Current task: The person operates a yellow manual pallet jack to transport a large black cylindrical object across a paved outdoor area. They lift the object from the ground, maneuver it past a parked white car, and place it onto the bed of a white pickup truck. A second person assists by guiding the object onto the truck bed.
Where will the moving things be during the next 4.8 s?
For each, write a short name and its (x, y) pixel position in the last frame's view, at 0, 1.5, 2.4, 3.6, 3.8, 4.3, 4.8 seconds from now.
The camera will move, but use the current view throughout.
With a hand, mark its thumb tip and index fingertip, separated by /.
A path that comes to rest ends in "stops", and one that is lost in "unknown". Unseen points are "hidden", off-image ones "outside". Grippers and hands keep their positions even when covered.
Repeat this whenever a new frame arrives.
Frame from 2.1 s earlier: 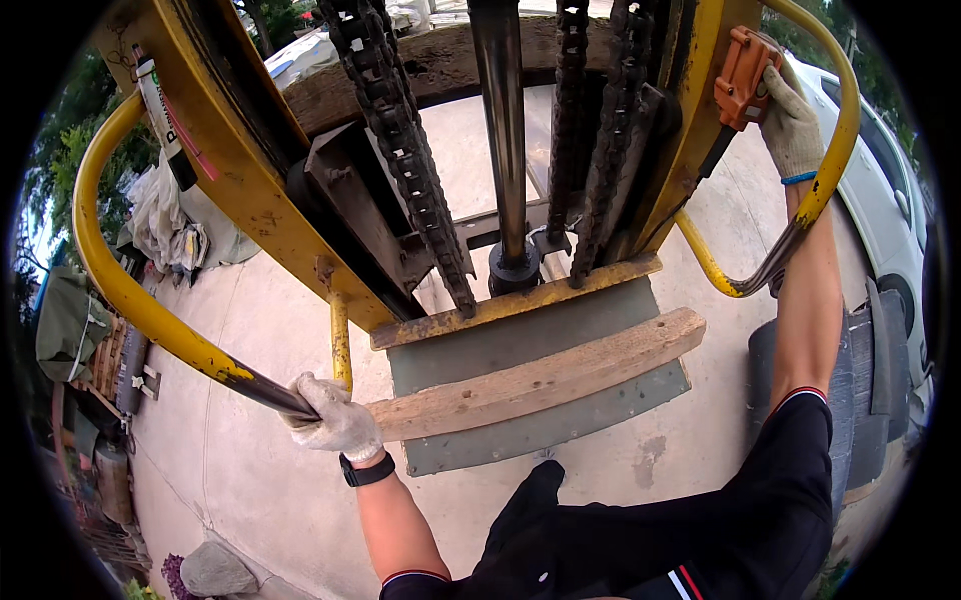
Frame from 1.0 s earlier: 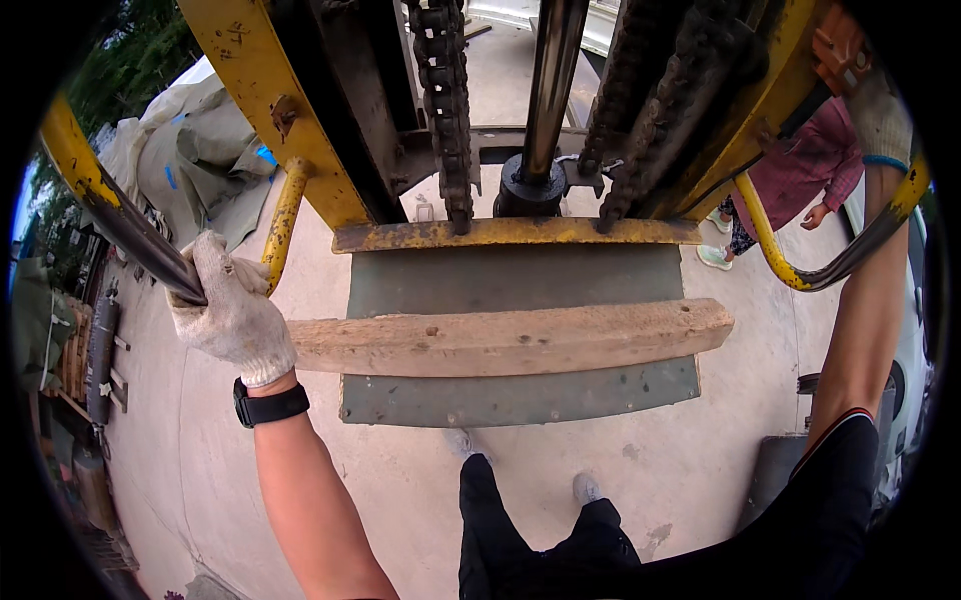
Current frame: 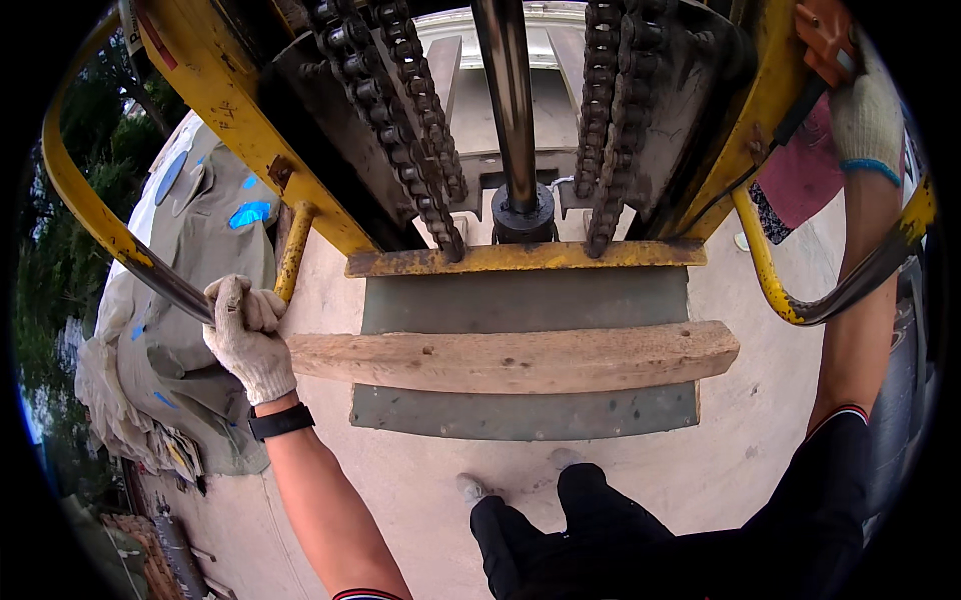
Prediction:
yellow pallet stacker: (522, 207) (507, 224) (502, 224) (532, 203) (507, 190) (507, 201) (509, 213)

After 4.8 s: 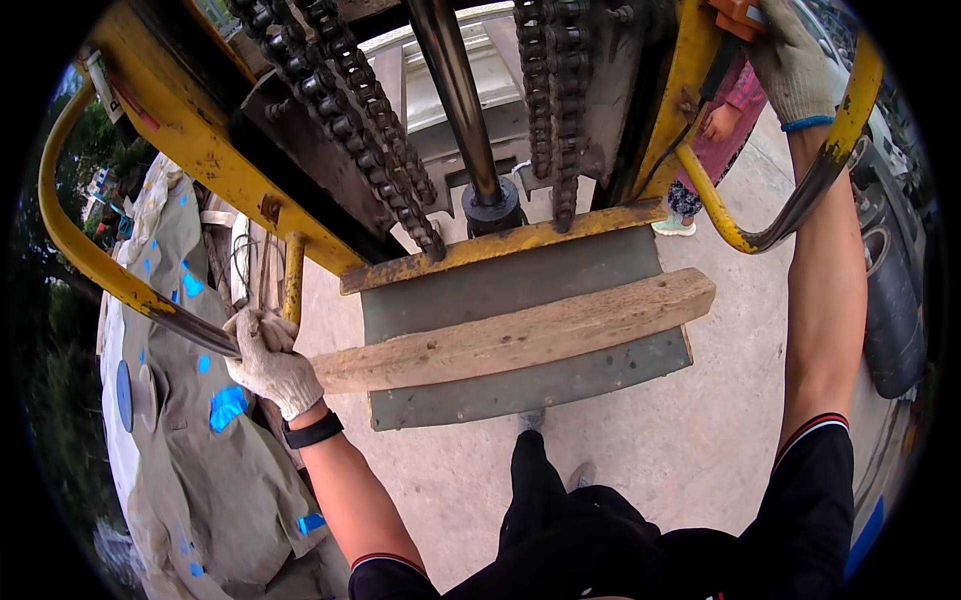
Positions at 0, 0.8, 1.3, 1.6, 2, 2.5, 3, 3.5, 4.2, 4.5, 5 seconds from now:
yellow pallet stacker: (491, 204) (489, 219) (488, 218) (478, 220) (482, 216) (481, 209) (488, 194) (457, 169) (461, 160) (463, 173) (477, 178)
left hand: (246, 312)/(252, 317) (246, 307)/(253, 315) (247, 307)/(252, 314) (250, 308)/(256, 313) (247, 309)/(255, 313) (254, 304)/(259, 307) (257, 315)/(264, 320) (278, 325)/(283, 333) (259, 320)/(264, 326) (243, 325)/(250, 327) (233, 340)/(256, 364)
right hand: outside outside outside outside outside outside (840, 59)/(783, 30) (780, 187)/(774, 198) (774, 179)/(763, 195) (796, 189)/(773, 196) (830, 227)/(812, 197)

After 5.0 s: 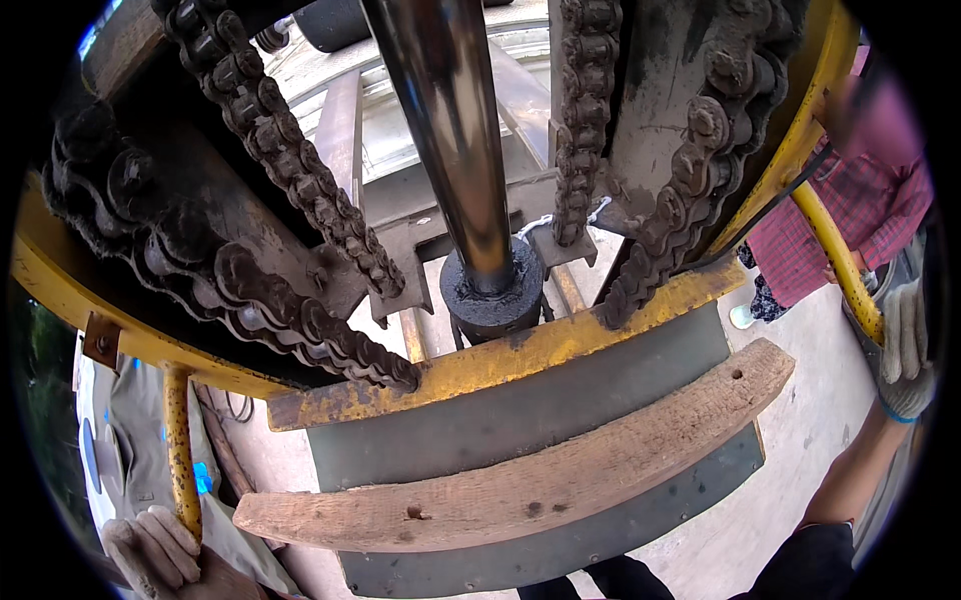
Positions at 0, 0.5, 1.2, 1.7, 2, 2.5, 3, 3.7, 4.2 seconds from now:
yellow pallet stacker: (491, 282) (469, 224) (507, 244) (636, 454) (628, 440) (449, 383) (401, 309) (442, 352) (470, 281)
left hand: (121, 544)/(160, 583) (168, 561)/(178, 547) (159, 517)/(175, 524) (131, 486)/(142, 494) (139, 499)/(152, 506) (170, 525)/(178, 533) (205, 541)/(211, 546) (152, 515)/(163, 527) (133, 522)/(159, 532)

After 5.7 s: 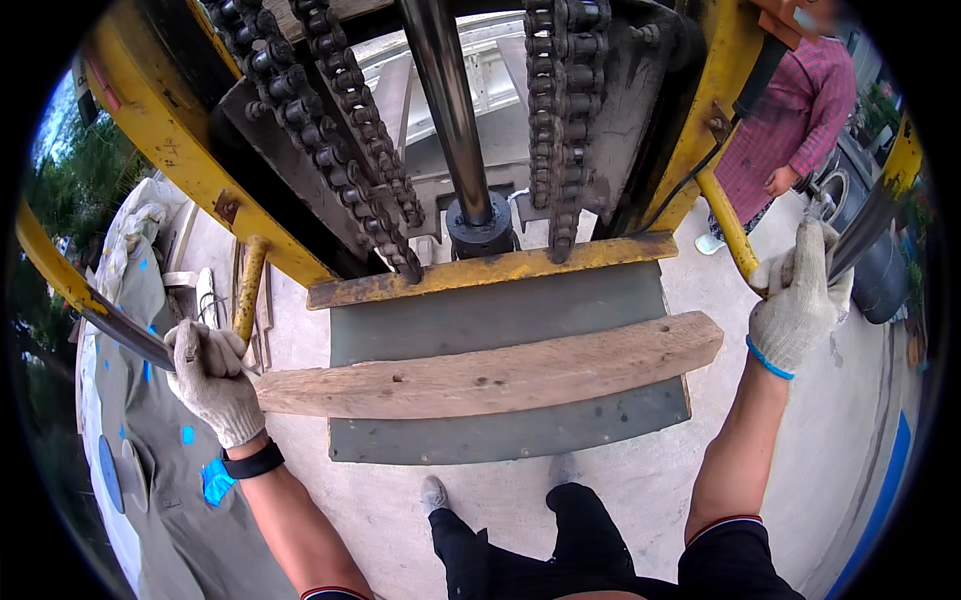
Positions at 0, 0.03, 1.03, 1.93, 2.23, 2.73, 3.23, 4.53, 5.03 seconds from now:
yellow pallet stacker: (479, 222) (478, 223) (471, 246) (534, 142) (512, 139) (476, 215) (451, 173) (443, 183) (452, 178)
left hand: (185, 325)/(198, 335) (186, 325)/(199, 337) (191, 344)/(201, 350) (194, 342)/(208, 353) (186, 352)/(202, 359) (187, 350)/(201, 358) (189, 356)/(198, 358) (218, 345)/(230, 359) (210, 358)/(221, 368)

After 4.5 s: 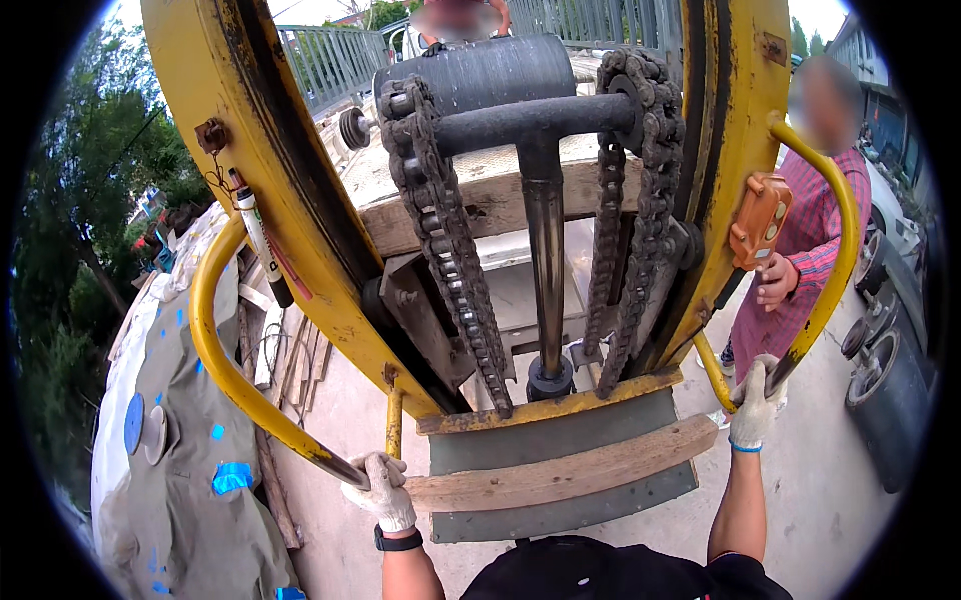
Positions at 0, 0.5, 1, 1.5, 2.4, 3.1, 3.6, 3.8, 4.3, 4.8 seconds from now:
yellow pallet stacker: (550, 372) (555, 369) (560, 375) (560, 377) (559, 372) (555, 379) (557, 383) (560, 382) stops

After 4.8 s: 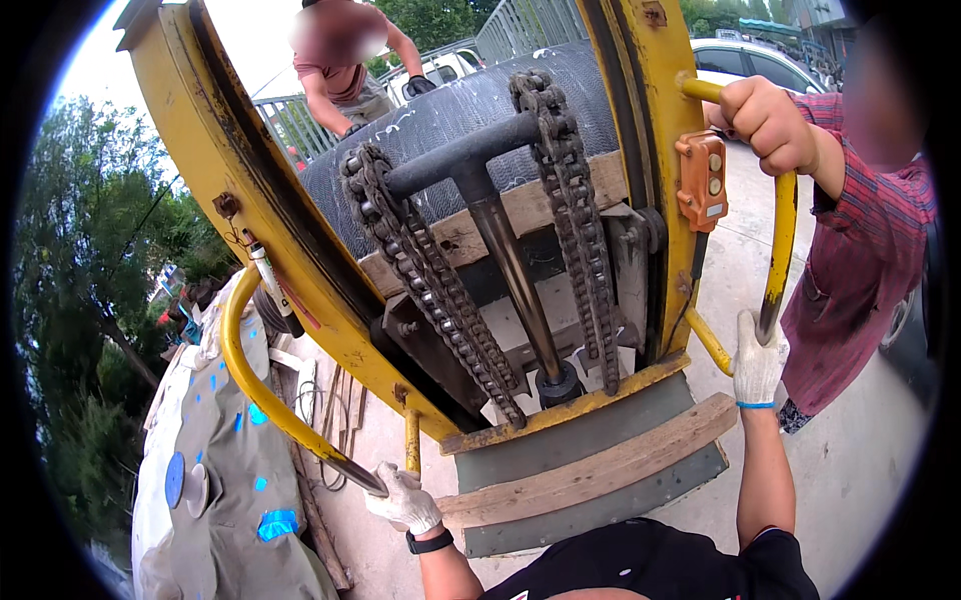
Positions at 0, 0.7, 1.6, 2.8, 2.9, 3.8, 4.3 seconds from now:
yellow pallet stacker: (557, 378) (555, 379) (557, 375) (588, 385) (585, 385) (575, 395) (571, 394)
right hand: (744, 317)/(745, 323) (747, 319)/(745, 326) (745, 321)/(745, 326) (703, 156)/(697, 115) (700, 160)/(692, 119) stops

